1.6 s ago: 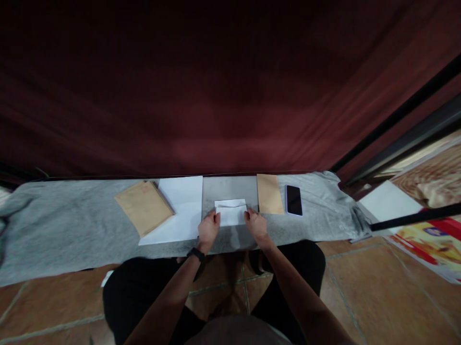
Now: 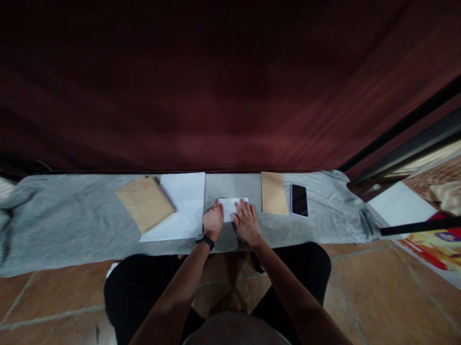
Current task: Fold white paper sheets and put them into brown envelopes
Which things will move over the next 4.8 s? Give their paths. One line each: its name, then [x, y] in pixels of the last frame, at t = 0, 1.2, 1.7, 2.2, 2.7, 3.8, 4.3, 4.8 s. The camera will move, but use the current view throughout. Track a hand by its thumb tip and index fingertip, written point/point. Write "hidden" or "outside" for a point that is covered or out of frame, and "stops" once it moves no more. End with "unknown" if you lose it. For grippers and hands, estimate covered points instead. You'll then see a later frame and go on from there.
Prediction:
left hand: [220, 206]/[216, 206] [232, 219]/[229, 206] [231, 220]/[232, 207] [235, 217]/[238, 204] [229, 218]/[227, 205] unknown
right hand: [234, 216]/[236, 204] [239, 216]/[239, 204] [236, 218]/[235, 206] [240, 217]/[239, 205] [240, 216]/[240, 204] [232, 227]/[235, 213] [243, 211]/[238, 212] unknown

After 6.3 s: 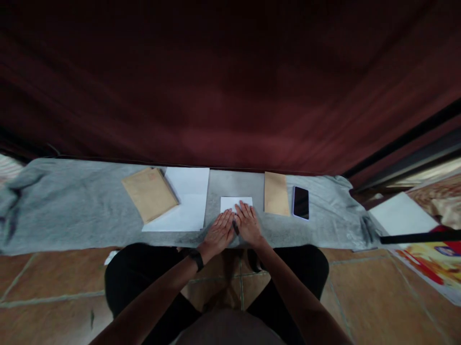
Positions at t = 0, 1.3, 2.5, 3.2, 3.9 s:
left hand: [232, 230]/[235, 215] [232, 215]/[226, 201] [234, 233]/[229, 217] [222, 223]/[231, 215] [228, 202]/[225, 204]
right hand: [237, 217]/[235, 206] [237, 216]/[240, 203] [236, 215]/[237, 203] [242, 221]/[240, 209] [253, 196]/[251, 198]

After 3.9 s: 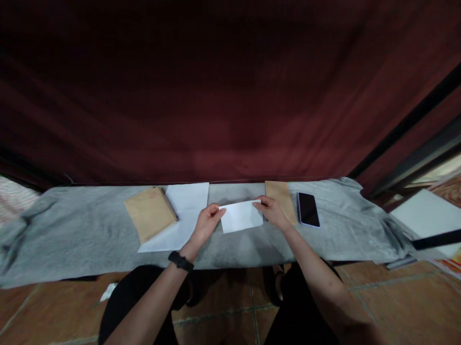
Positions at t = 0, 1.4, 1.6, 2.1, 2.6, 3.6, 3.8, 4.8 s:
folded white paper: [241, 217] [238, 213] [238, 215] [236, 215] [237, 215] [239, 215] [238, 215] [239, 200]
left hand: [225, 212]/[224, 216] [237, 218]/[231, 206] [234, 218]/[227, 207] [237, 229]/[234, 215] [232, 231]/[230, 216] [232, 216]/[230, 205] [231, 214]/[232, 204] [223, 196]/[224, 203]
right hand: [253, 204]/[251, 207] [241, 220]/[242, 208] [244, 218]/[247, 206] [245, 217]/[250, 205] [241, 227]/[243, 213] [247, 220]/[246, 211] [249, 214]/[247, 206] [253, 202]/[246, 202]

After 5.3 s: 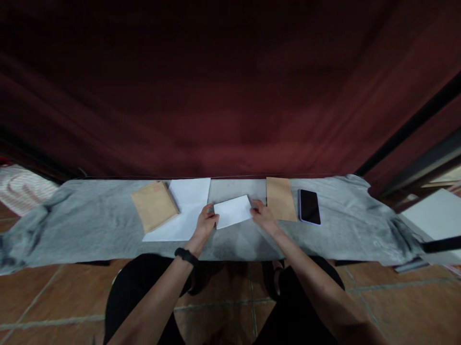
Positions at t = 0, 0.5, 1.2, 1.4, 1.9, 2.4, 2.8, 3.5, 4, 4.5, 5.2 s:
folded white paper: [233, 212] [232, 214] [233, 214] [233, 215] [233, 214] [225, 196] [232, 213] [237, 210] [237, 213] [238, 206] [230, 224]
left hand: [219, 217]/[213, 206] [218, 214]/[219, 205] [230, 221]/[224, 209] [228, 221]/[223, 209] [227, 219]/[217, 205] [217, 206]/[220, 199] [247, 232]/[251, 226] [232, 220]/[234, 206] [227, 210]/[231, 200] [226, 199]/[229, 198] [217, 223]/[216, 217]
right hand: [250, 211]/[248, 205] [235, 222]/[236, 210] [240, 221]/[241, 208] [243, 215]/[242, 205] [247, 205]/[240, 204] [248, 191]/[239, 194] [247, 210]/[240, 203] [232, 215]/[232, 205] [244, 214]/[244, 204] [252, 201]/[246, 200] [248, 225]/[245, 224]

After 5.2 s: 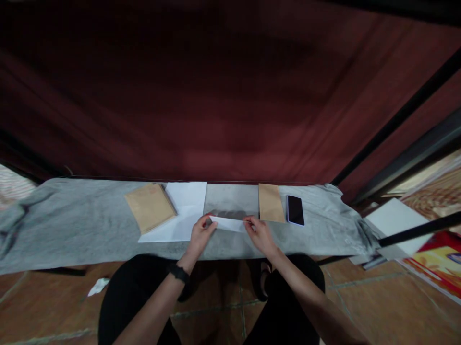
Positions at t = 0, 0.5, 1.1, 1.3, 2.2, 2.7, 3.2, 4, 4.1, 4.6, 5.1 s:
folded white paper: [228, 224] [231, 219] [234, 218] [234, 219] [234, 220] [244, 206] [239, 210] [238, 206] [237, 208] [237, 212] [242, 205]
left hand: [217, 223]/[215, 218] [222, 221]/[222, 224] [230, 221]/[229, 216] [235, 224]/[232, 214] [224, 220]/[222, 213] [226, 207]/[223, 208] [230, 216]/[227, 214] [233, 216]/[228, 216] [231, 217]/[226, 216] [225, 207]/[224, 207] [225, 209]/[217, 208]
right hand: [245, 225]/[242, 224] [245, 217]/[243, 206] [234, 232]/[230, 222] [237, 232]/[233, 220] [232, 233]/[241, 217] [245, 210]/[238, 211] [245, 210]/[245, 208] [245, 210]/[246, 210] [246, 208]/[247, 209] [239, 223]/[231, 217] [247, 206]/[244, 206]

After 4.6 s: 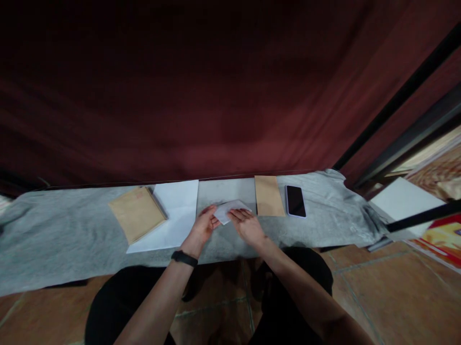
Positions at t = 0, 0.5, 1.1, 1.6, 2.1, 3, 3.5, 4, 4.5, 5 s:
folded white paper: [231, 211] [236, 202] [233, 214] [227, 218] [226, 216] [227, 216] [230, 211] [227, 219] stops
left hand: [218, 206]/[216, 206] [217, 209]/[210, 207] [219, 205]/[219, 205] [217, 215]/[215, 205] [229, 222]/[222, 210] [220, 223]/[213, 213] [225, 208]/[225, 209] [218, 215]/[212, 206] [229, 226]/[227, 214] [225, 229]/[224, 215]
right hand: [234, 222]/[225, 216] [241, 203]/[238, 203] [233, 228]/[225, 214] [226, 225]/[225, 213] [231, 223]/[230, 211] [241, 212]/[238, 209] [229, 221]/[221, 214] [229, 223]/[230, 211] [233, 222]/[232, 211] [229, 227]/[229, 213]

